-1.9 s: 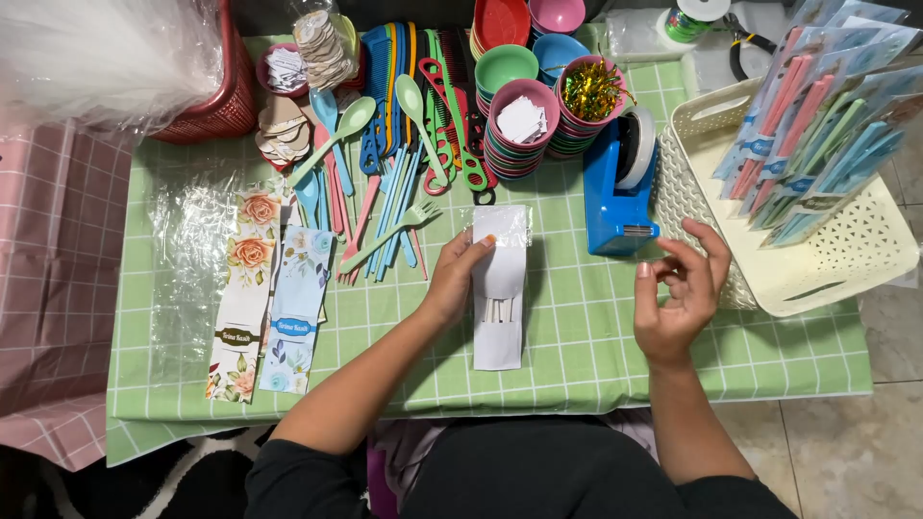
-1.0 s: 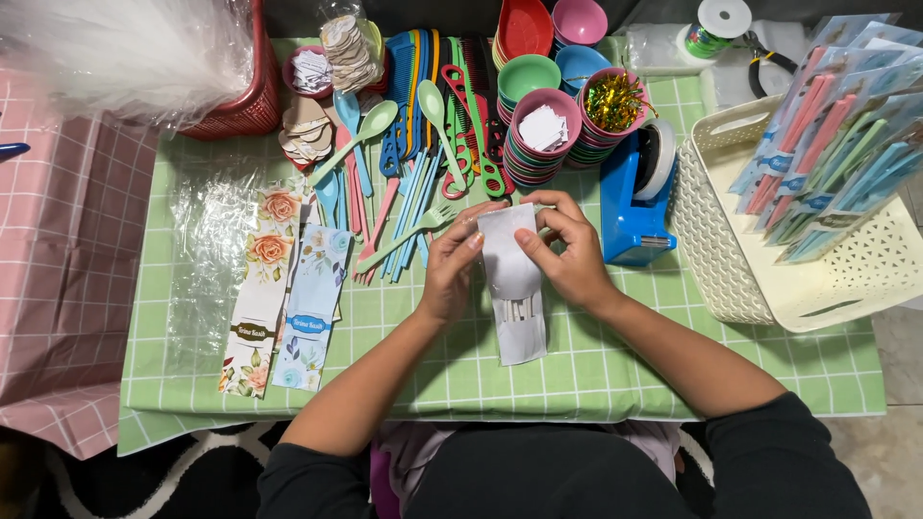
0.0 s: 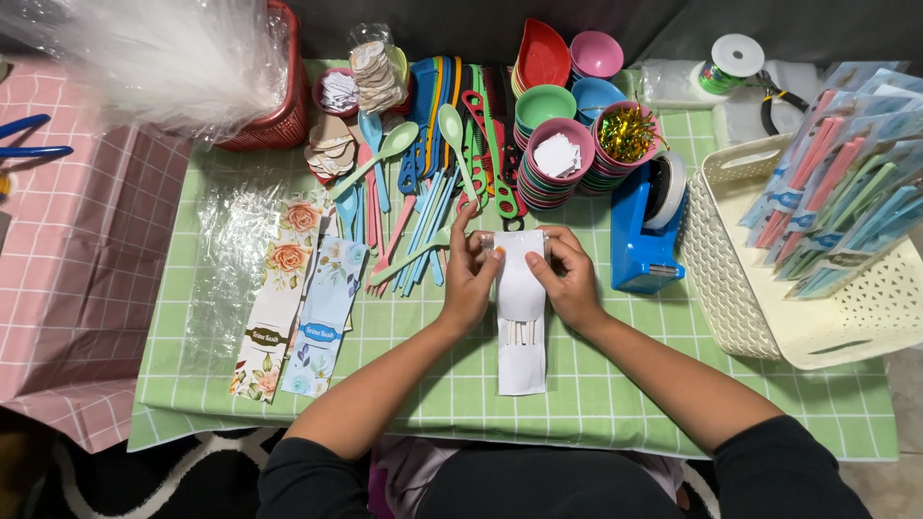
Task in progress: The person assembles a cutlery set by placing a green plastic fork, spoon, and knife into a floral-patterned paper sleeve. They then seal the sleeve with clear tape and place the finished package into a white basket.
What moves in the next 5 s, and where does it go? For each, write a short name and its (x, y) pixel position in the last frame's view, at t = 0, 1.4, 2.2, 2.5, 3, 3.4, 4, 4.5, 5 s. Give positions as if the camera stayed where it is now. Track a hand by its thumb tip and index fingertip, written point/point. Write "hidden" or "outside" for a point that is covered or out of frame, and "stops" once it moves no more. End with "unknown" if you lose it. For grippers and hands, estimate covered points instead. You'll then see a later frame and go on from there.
left hand: (495, 251)/(470, 206) (509, 252)/(527, 238) (510, 254)/(526, 237) (506, 258)/(520, 235) (503, 251)/(522, 229) (503, 255)/(520, 228) (505, 256)/(512, 214) (515, 261)/(523, 231) (516, 263)/(519, 222)

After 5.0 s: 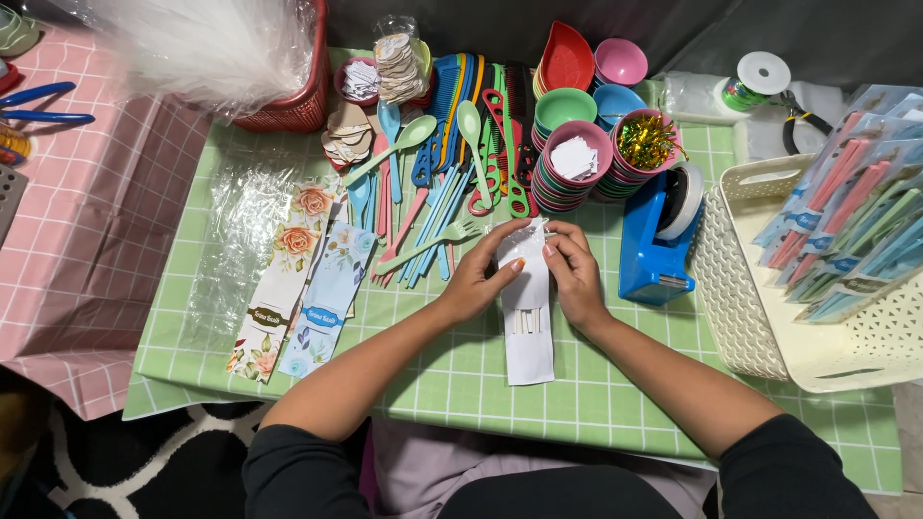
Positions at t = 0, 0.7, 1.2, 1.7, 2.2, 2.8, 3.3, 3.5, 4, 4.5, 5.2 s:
packaged white cutlery set: (525, 303) (523, 300) (493, 261) (497, 268) (498, 274) stops
left hand: (522, 263)/(529, 222) (497, 242)/(519, 224) (453, 218)/(466, 194) (464, 225)/(476, 202) (474, 234)/(486, 211) (482, 243)/(496, 218) (482, 242)/(495, 215) (481, 242)/(493, 215) (478, 238)/(491, 211) stops
right hand: (548, 247)/(543, 260) (547, 244)/(538, 253) (548, 256)/(575, 218) (541, 260)/(576, 212) (548, 255)/(564, 229) (503, 262)/(503, 212) (507, 250)/(499, 196) (504, 249)/(499, 195) (499, 244)/(494, 202) (495, 233)/(506, 194) (499, 230)/(514, 189)

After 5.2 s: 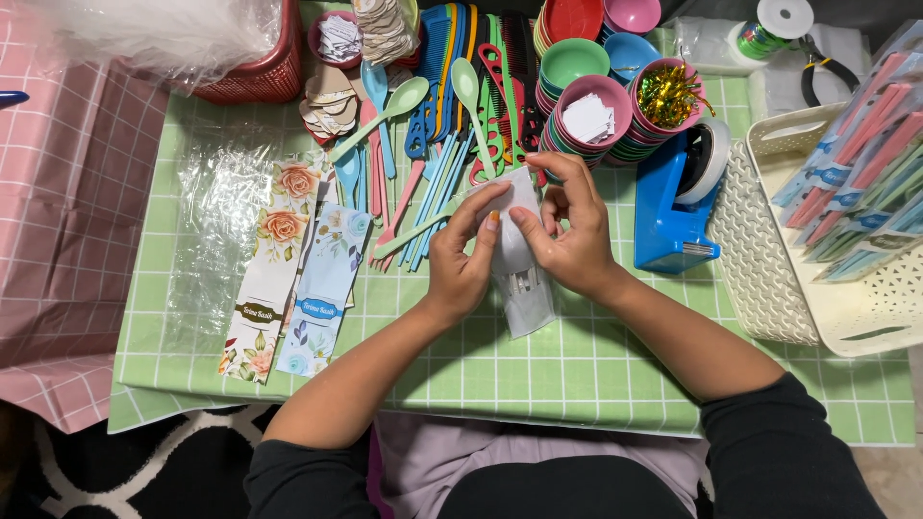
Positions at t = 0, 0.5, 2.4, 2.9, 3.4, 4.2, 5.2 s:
packaged white cutlery set: (518, 255) (513, 220) outside outside (879, 243) stops
green plastic fork: (417, 232) (417, 232) (417, 232) (417, 232) (417, 232) (406, 241) (419, 201)
left hand: (491, 215)/(504, 181) (480, 218)/(445, 150) (543, 251)/(550, 244) (545, 268)/(557, 256) (547, 273)/(556, 258) (471, 238)/(468, 231) (386, 223)/(363, 200)
right hand: (516, 205)/(533, 157) (490, 243)/(501, 195) outside outside outside (537, 264)/(529, 223) (535, 263)/(527, 233)

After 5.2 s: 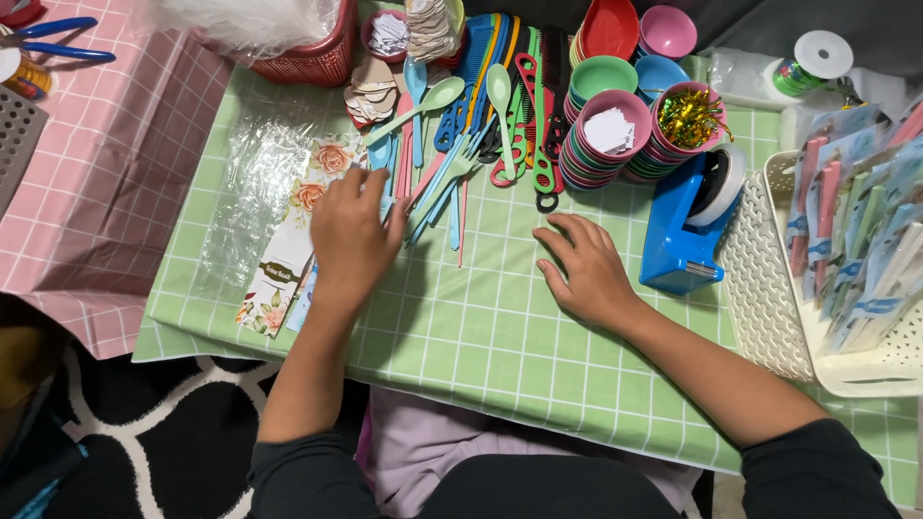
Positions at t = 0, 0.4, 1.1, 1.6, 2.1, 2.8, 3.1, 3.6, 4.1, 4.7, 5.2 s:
orange rose paper sleeve: (286, 255) (294, 250) (478, 267) (537, 286) (537, 295) (537, 253) (538, 249) (544, 251) (541, 243) (537, 234) (526, 204)
left hand: (404, 202)/(386, 178) (316, 276)/(288, 253) (478, 307)/(444, 267) (525, 317)/(526, 256) (547, 233)/(543, 233) (528, 222)/(521, 234) (525, 224)/(521, 239) (540, 236)/(536, 241) (535, 227)/(535, 232) (529, 217)/(530, 218) (527, 226)/(524, 216)
right hand: (541, 262)/(537, 233) (539, 260)/(536, 233) (536, 275)/(532, 264) (530, 261)/(545, 286) (539, 262)/(546, 284) (565, 232)/(558, 258) (565, 230)/(554, 255) (569, 232)/(560, 253) (569, 223)/(553, 246) (548, 232)/(543, 255) (532, 246)/(535, 266)

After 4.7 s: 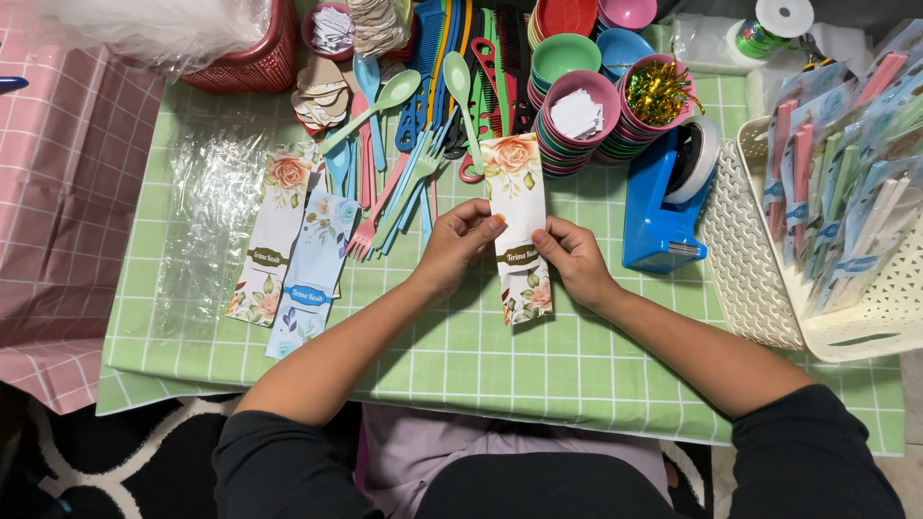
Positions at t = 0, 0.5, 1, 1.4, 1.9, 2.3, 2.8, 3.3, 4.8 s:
orange rose paper sleeve: (518, 231) (503, 200) (512, 196) (512, 199) (514, 191) (509, 190) (525, 217) (525, 232) (513, 248)
left hand: (507, 214)/(508, 214) (506, 224)/(502, 213) (517, 250)/(514, 229) (522, 252)/(519, 234) (520, 269)/(515, 251) (519, 281)/(510, 258) (518, 268)/(508, 250) (510, 247)/(509, 239) (221, 232)/(154, 216)
right hand: (529, 228)/(525, 253) (513, 245)/(519, 265) (527, 234)/(530, 247) (528, 245)/(532, 259) (537, 231)/(533, 241) (524, 248)/(527, 249) (526, 240)/(521, 244) (530, 240)/(525, 245) (526, 255)/(514, 246)

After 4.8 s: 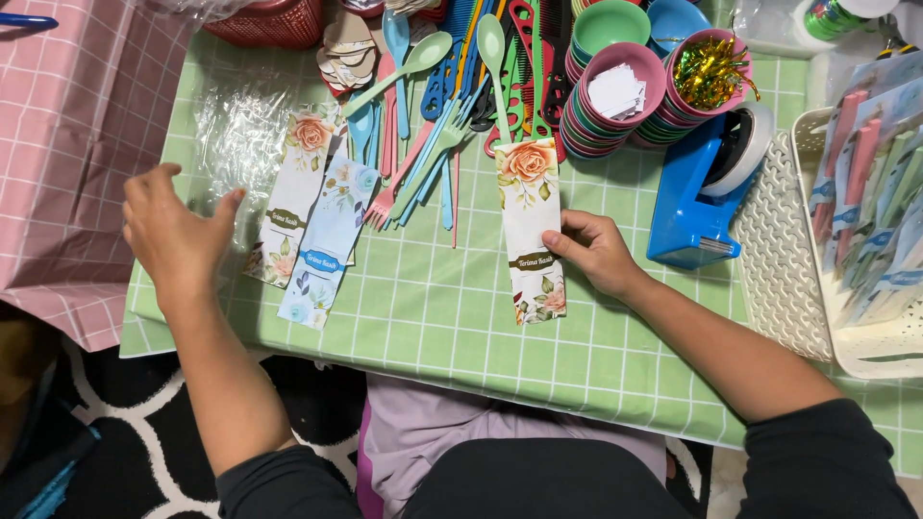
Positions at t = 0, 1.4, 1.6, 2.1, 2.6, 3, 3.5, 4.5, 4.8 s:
orange rose paper sleeve: (532, 231) (530, 234) (531, 234) (538, 236) (537, 233) (537, 235) (548, 254) stops
clear plastic bag: (219, 180) (257, 176) (359, 156) (451, 140) (466, 152) (491, 178) (484, 183) (459, 167) (464, 169)
left hand: (240, 191)/(175, 170) (234, 184)/(151, 178) (368, 161)/(322, 119) (462, 168)/(453, 122) (477, 196)/(459, 119) (501, 218)/(500, 162) (505, 215)/(487, 151) (460, 174)/(394, 101) (477, 193)/(461, 136)
right hand: (545, 239)/(534, 229) (542, 241)/(530, 227) (534, 235)/(530, 227) (547, 232)/(541, 188) (544, 235)/(534, 206) (543, 236)/(531, 214) (539, 236)/(536, 236) (542, 239)/(538, 239) (544, 238)/(540, 242)

